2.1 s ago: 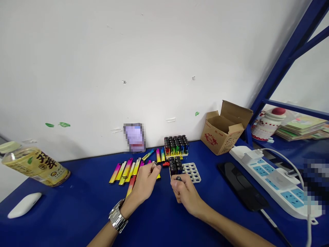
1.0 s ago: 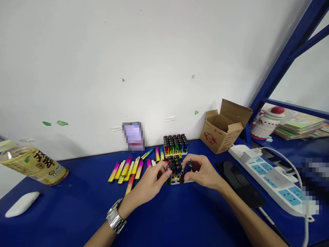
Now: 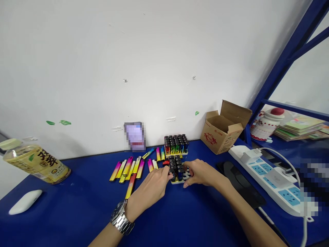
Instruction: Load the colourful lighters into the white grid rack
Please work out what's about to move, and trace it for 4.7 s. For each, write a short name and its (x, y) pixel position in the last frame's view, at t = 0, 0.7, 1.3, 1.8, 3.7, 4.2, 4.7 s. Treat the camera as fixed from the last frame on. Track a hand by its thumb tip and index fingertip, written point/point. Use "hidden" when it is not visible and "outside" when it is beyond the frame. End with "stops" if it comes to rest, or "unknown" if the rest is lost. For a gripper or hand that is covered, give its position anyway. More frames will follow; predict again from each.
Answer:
white grid rack: (184, 176) (176, 177) stops
dark blue lighter: (172, 177) (166, 180) stops
red and yellow lighter: (131, 185) (140, 169) (148, 155) (151, 155) (150, 165) (165, 149) (177, 160)
red gradient lighter: hidden (176, 161) (175, 159) (170, 157) (189, 155) (185, 155) (185, 158)
left hand: (171, 175)/(170, 180) (143, 168)/(141, 170) (151, 156)/(152, 159) (155, 155)/(152, 164) (150, 154)/(150, 169) (165, 150)/(165, 149) (183, 154)/(178, 157)
right hand: (183, 190)/(185, 174) (175, 190)/(180, 178) (178, 158)/(175, 161) (174, 158)/(175, 161) (185, 153)/(190, 162) (185, 149)/(181, 153) (180, 157)/(183, 156)

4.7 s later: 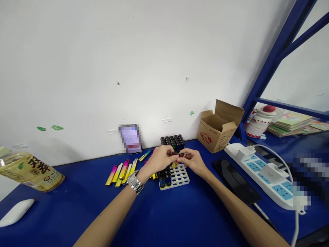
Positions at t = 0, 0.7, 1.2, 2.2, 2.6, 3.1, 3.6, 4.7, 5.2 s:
pink and yellow lighter: hidden hidden hidden (147, 153) (150, 160) (146, 164) (149, 159) (173, 163) (157, 174)
silver and yellow lighter: hidden hidden hidden (185, 146) (192, 149) (191, 152) (191, 151) (181, 161) (163, 173)
left hand: (179, 155)/(174, 158) (177, 159)/(170, 166) (151, 158)/(151, 163) (151, 153)/(149, 154) (150, 149)/(155, 161) (150, 154)/(147, 168) (149, 149)/(154, 162) (177, 161)/(175, 163) (162, 153)/(162, 159)
right hand: (177, 158)/(179, 156) (173, 163)/(175, 162) (179, 155)/(181, 165) (186, 147)/(185, 147) (186, 148)/(193, 157) (186, 151)/(193, 159) (186, 148)/(190, 158) (177, 166)/(181, 163) (181, 156)/(183, 161)

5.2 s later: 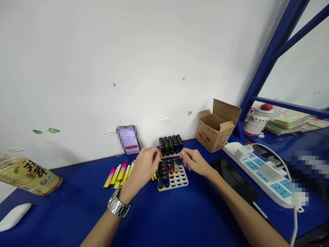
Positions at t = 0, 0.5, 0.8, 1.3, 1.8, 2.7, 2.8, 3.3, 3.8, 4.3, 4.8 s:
white grid rack: (173, 178) (170, 179) (158, 186) stops
silver and yellow lighter: hidden (148, 164) (149, 161) (150, 155) (151, 147) (148, 154) (148, 154) (146, 154) (146, 154) (154, 152) (161, 168)
blue and yellow lighter: (144, 155) (144, 155) (144, 155) (163, 157) (180, 154) (181, 158) (181, 158) (180, 160) (183, 162) (180, 161) (176, 165)
left hand: (160, 154)/(160, 160) (146, 166)/(146, 165) (142, 157)/(143, 156) (168, 161)/(165, 168) (153, 145)/(158, 152) (155, 149)/(146, 162) (155, 149)/(146, 162) (153, 151)/(146, 163) (153, 150)/(145, 163) (158, 151)/(154, 161) (164, 166)/(163, 169)
right hand: (179, 156)/(181, 162) (178, 169)/(177, 171) (171, 173)/(166, 172) (169, 155)/(163, 154) (176, 152)/(182, 159) (176, 157)/(183, 165) (175, 157)/(183, 165) (173, 158)/(183, 167) (176, 164)/(185, 168) (175, 160)/(181, 169) (171, 164)/(171, 164)

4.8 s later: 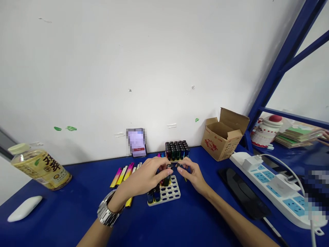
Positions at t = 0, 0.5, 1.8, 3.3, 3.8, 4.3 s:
silver and yellow lighter: (168, 172) (165, 181) (164, 184) stops
blue and yellow lighter: (182, 169) (172, 178) (170, 182) stops
red and yellow lighter: hidden hidden (144, 177) (133, 187) stops
blue and yellow lighter: hidden hidden (174, 169) (185, 169) (186, 168) (184, 172)
left hand: (172, 169)/(170, 172) (164, 176)/(162, 180) (147, 180)/(144, 186) (143, 180)/(134, 195) unknown
right hand: (178, 168)/(177, 169) (168, 180)/(174, 178) (171, 172)/(171, 170) (175, 166)/(189, 176) (178, 168)/(187, 178) (174, 170)/(187, 177)

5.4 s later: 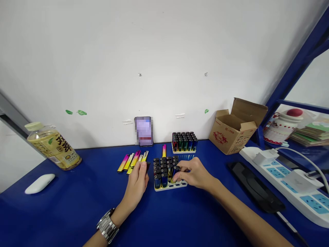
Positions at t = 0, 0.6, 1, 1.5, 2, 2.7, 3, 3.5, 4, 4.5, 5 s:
red and yellow lighter: hidden (145, 169) (157, 181) (180, 171) (177, 173) stops
pink and yellow lighter: (164, 150) (164, 150) (164, 150) (164, 150) (164, 150) (164, 150) (164, 150) (164, 135) (193, 146) (191, 156) (191, 156)
silver and yellow lighter: (144, 157) (144, 157) (144, 157) (144, 157) (144, 157) (152, 147) (155, 143) (159, 138) (166, 140) (154, 149) (144, 157)
left hand: (147, 160)/(145, 173) (143, 164)/(144, 171) (150, 183)/(153, 180) (146, 171)/(147, 172) (142, 146)/(142, 149) (148, 155)/(147, 156) (157, 149)/(157, 152) (168, 139)/(163, 144) (174, 141)/(170, 141) (153, 150)/(149, 161) (150, 154)/(147, 165)
right hand: (171, 175)/(184, 179) (171, 175)/(187, 180) (161, 185)/(159, 176) (184, 160)/(188, 170) (173, 176)/(190, 178) (184, 157)/(186, 172) (183, 156)/(186, 172) (185, 150)/(181, 157) (199, 141)/(192, 145) (181, 151)/(190, 160) (183, 155)/(191, 161)

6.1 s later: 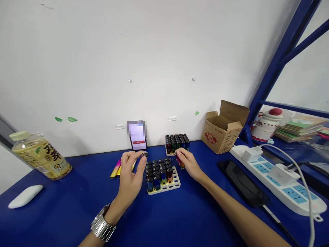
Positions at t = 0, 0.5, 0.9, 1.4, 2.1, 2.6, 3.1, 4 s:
pink and yellow lighter: (180, 161) (177, 175) (173, 177) stops
silver and yellow lighter: (144, 156) (163, 175) (165, 178) (165, 178) (164, 181) stops
magenta and yellow lighter: (128, 164) (128, 164) (128, 164) (128, 164) (133, 155) (137, 149) (144, 155) (137, 163)
silver and yellow lighter: hidden (132, 167) (132, 167) (132, 167) (140, 162) (145, 158) (182, 154) (184, 160)
left hand: (144, 158)/(144, 154) (163, 175)/(164, 171) (162, 176)/(165, 173) (161, 176)/(164, 174) (138, 169)/(138, 172) (138, 155)/(138, 150) (148, 163)/(146, 156) (142, 162)/(139, 173)
right hand: (178, 151)/(174, 156) (176, 164)/(177, 169) (172, 169)/(173, 171) (170, 174)/(177, 178) (173, 158)/(177, 172) (176, 155)/(171, 162) (184, 148)/(179, 152) (182, 151)/(183, 164)

